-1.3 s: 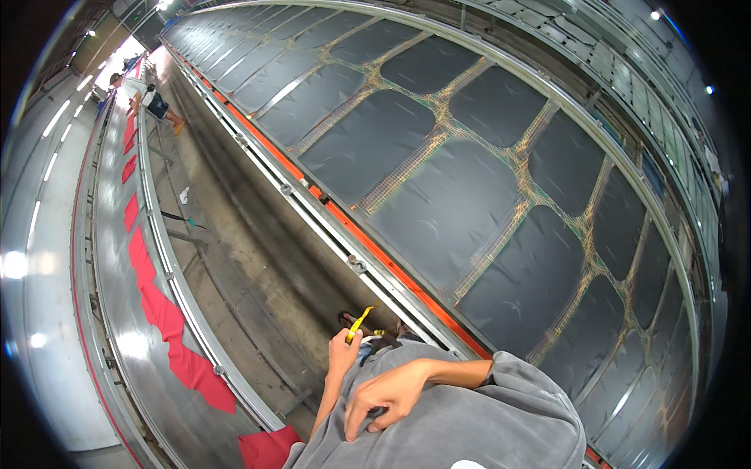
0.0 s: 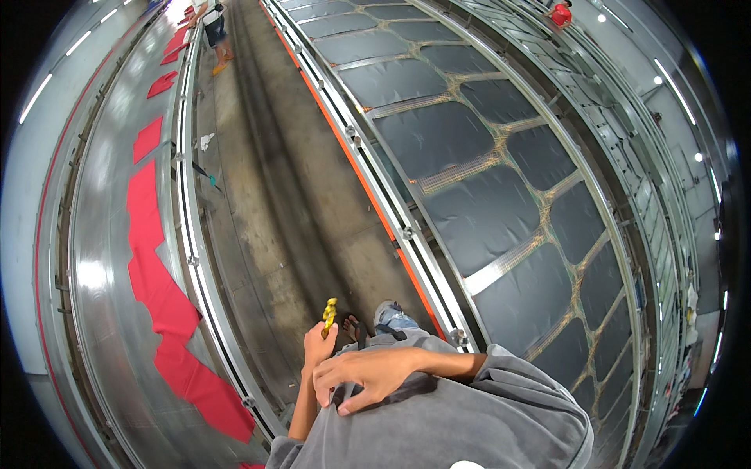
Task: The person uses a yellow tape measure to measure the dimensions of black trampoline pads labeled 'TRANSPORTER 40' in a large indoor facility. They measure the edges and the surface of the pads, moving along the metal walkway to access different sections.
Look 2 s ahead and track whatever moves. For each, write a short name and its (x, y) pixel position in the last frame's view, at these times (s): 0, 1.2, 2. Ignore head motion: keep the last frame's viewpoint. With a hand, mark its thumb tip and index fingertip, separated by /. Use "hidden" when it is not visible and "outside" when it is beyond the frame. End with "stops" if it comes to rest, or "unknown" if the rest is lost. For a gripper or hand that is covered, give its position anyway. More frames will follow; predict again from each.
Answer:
yellow tape measure: (329, 315) (332, 165) (270, 134)
left hand: (337, 325)/(329, 334) (334, 185)/(324, 192) (247, 150)/(242, 155)
right hand: (344, 411)/(335, 402) (323, 160)/(308, 159) (344, 149)/(346, 145)

